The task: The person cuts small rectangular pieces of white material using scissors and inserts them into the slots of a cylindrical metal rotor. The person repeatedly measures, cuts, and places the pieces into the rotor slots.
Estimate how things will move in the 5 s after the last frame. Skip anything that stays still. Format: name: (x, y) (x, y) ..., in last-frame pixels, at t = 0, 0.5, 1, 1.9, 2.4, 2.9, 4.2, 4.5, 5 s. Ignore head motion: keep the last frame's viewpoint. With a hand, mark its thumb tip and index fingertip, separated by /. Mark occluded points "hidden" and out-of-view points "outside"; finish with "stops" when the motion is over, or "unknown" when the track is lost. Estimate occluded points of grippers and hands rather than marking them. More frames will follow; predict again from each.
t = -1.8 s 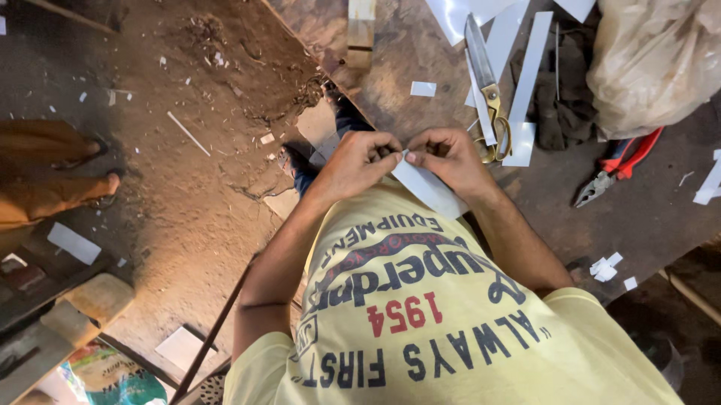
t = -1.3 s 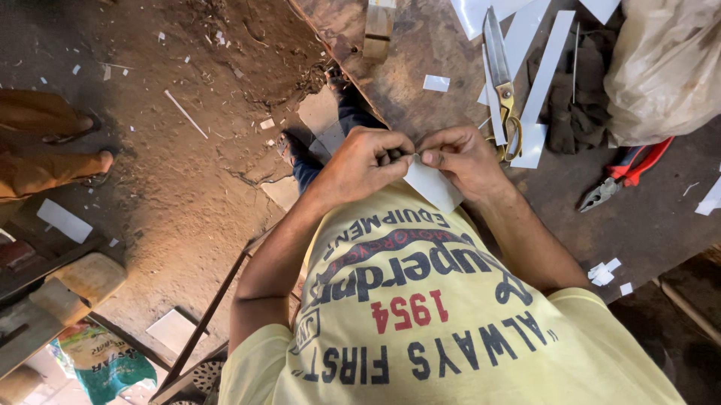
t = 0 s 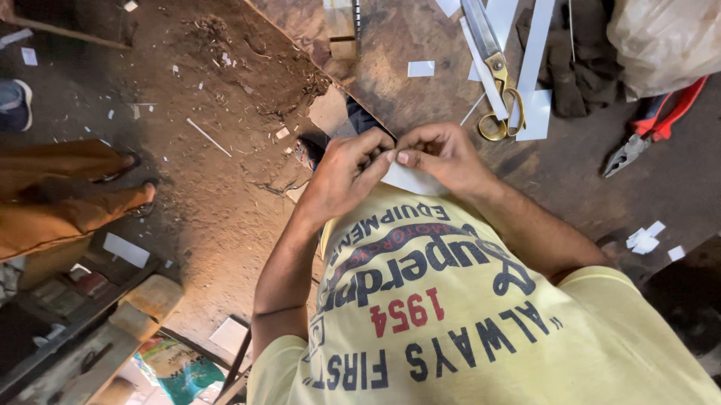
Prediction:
wide white insulation strip: (415, 178) (405, 175) (413, 177) (398, 177) (391, 176) (396, 171) (404, 168) (390, 165) (397, 159)
left hand: (392, 154)/(388, 152) (384, 160)/(384, 150) (378, 157)/(378, 150) (379, 165)/(380, 159) (383, 167)/(386, 153) (382, 168)/(385, 154) (377, 167)/(380, 153) (376, 153)/(383, 147) (385, 150)/(389, 143)

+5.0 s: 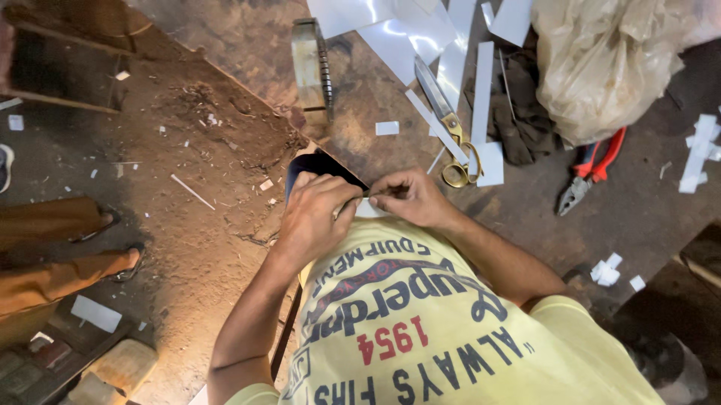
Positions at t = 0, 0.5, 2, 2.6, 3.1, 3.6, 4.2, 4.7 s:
wide white insulation strip: (367, 209) (375, 208) (380, 215) (376, 214) (339, 201) (337, 197) (336, 193) (333, 192)
left hand: (356, 202)/(359, 196) (360, 203)/(361, 198) (374, 214)/(369, 204) (369, 213)/(367, 204) (365, 215)/(363, 210) (367, 210)/(365, 201) (368, 207)/(367, 200) (372, 206)/(372, 194)
right hand: (375, 202)/(370, 198) (384, 201)/(378, 197) (394, 210)/(390, 206) (390, 208)/(386, 204) (387, 210)/(382, 206) (386, 206)/(379, 201) stops

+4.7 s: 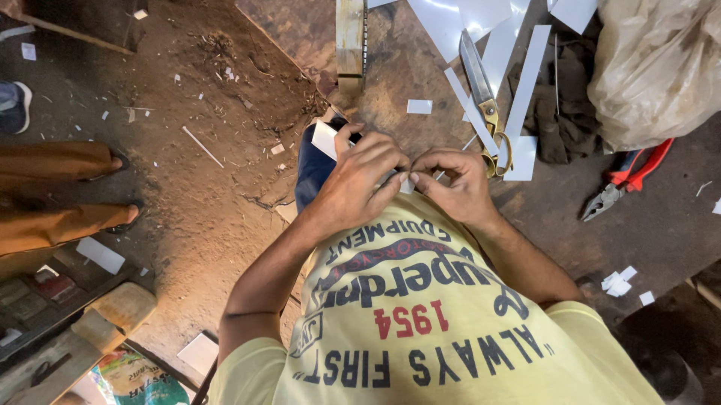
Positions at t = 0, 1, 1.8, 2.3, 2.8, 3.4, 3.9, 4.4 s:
wide white insulation strip: (360, 161) (355, 154) (376, 152) (416, 136) (425, 129) (404, 157) (351, 139) (381, 93)
left hand: (403, 180)/(404, 168) (400, 182)/(401, 170) (407, 154)/(411, 135) (368, 152)/(367, 141) (370, 151)/(359, 121) (398, 158)/(394, 153) (283, 152)/(287, 153) (345, 118)/(343, 117)
right hand: (417, 180)/(413, 175) (420, 178)/(415, 170) (426, 143)/(425, 135) (459, 131)/(460, 126) (474, 126)/(475, 117) (407, 161)/(406, 150) (492, 109)/(491, 102) (405, 148)/(422, 117)

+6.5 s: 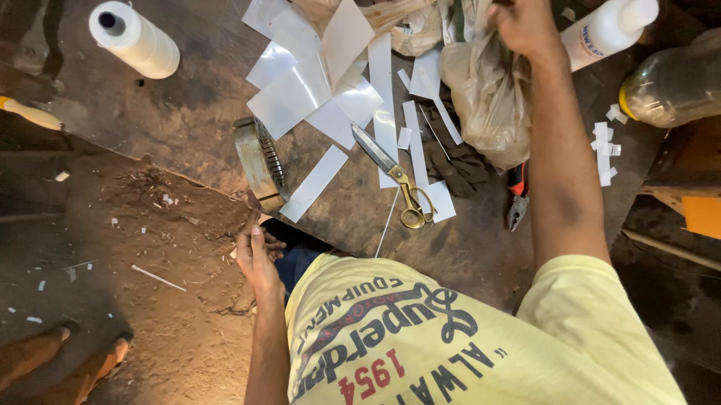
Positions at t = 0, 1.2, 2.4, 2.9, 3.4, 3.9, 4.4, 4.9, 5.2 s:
slotted cylindrical metal rotor: (261, 163) (261, 163) (261, 163) (261, 163) (261, 163) (265, 157) (253, 158) (252, 163) (233, 161)
small white insulation piece: hidden hidden hidden hidden hidden hidden hidden (604, 135) (415, 131)
crumpled beige plastic bag: (491, 96) (495, 109) (496, 98) (492, 113) stops
left hand: (254, 229)/(264, 231) (248, 235)/(257, 238) (242, 232)/(250, 236) (245, 229)/(252, 231) (224, 236)/(227, 238) (234, 189)/(214, 169) (245, 181)/(203, 156) (247, 162)/(202, 129) (225, 167)/(186, 137)
right hand: (494, 7)/(497, 1) (478, 60)/outside outside (417, 110)/(412, 102) (460, 133)/(460, 120) (603, 164)/(650, 150) (623, 153)/(637, 146) (609, 131)/(619, 123) (419, 144)/(423, 132)

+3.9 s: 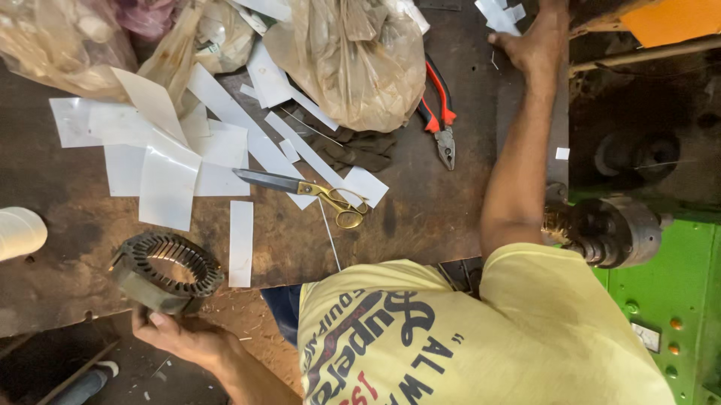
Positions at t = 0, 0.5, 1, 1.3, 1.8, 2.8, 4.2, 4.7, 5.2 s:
slotted cylindrical metal rotor: (168, 271) (159, 278) (155, 287) (140, 295) (143, 306) (175, 295) hidden hidden (195, 290)
small white insulation piece: hidden hidden (470, 25) (276, 161) (187, 278) (201, 264) hidden hidden hidden
left hand: (159, 317)/(143, 302) (166, 302)/(127, 296) (154, 287)/(104, 281) (146, 298)/(101, 292) (151, 314)/(115, 302) (157, 314)/(133, 305) unknown
right hand: (500, 42)/outside (513, 17)/(520, 3) (472, 18)/(475, 4) (288, 170)/(283, 157) (197, 282)/(192, 277) (204, 257)/(208, 255) unknown

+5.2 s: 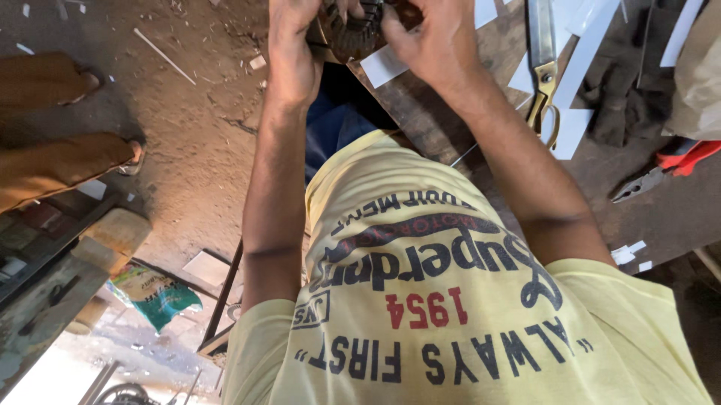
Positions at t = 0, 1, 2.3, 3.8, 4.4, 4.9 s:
wide white insulation strip: (422, 45) (422, 45) (422, 45) (442, 28) outside (563, 3)
slotted cylindrical metal rotor: (347, 23) outside stops
brass-handled scissors: (544, 75) (544, 75) (544, 75) (541, 70) (494, 145) (467, 112)
small white insulation piece: hidden hidden (376, 116) (370, 70) (396, 45) (449, 54)
left hand: outside/(331, 2) outside (375, 100)/(377, 73) (372, 85)/(356, 52) (402, 62)/(386, 15) (440, 66)/(432, 13)

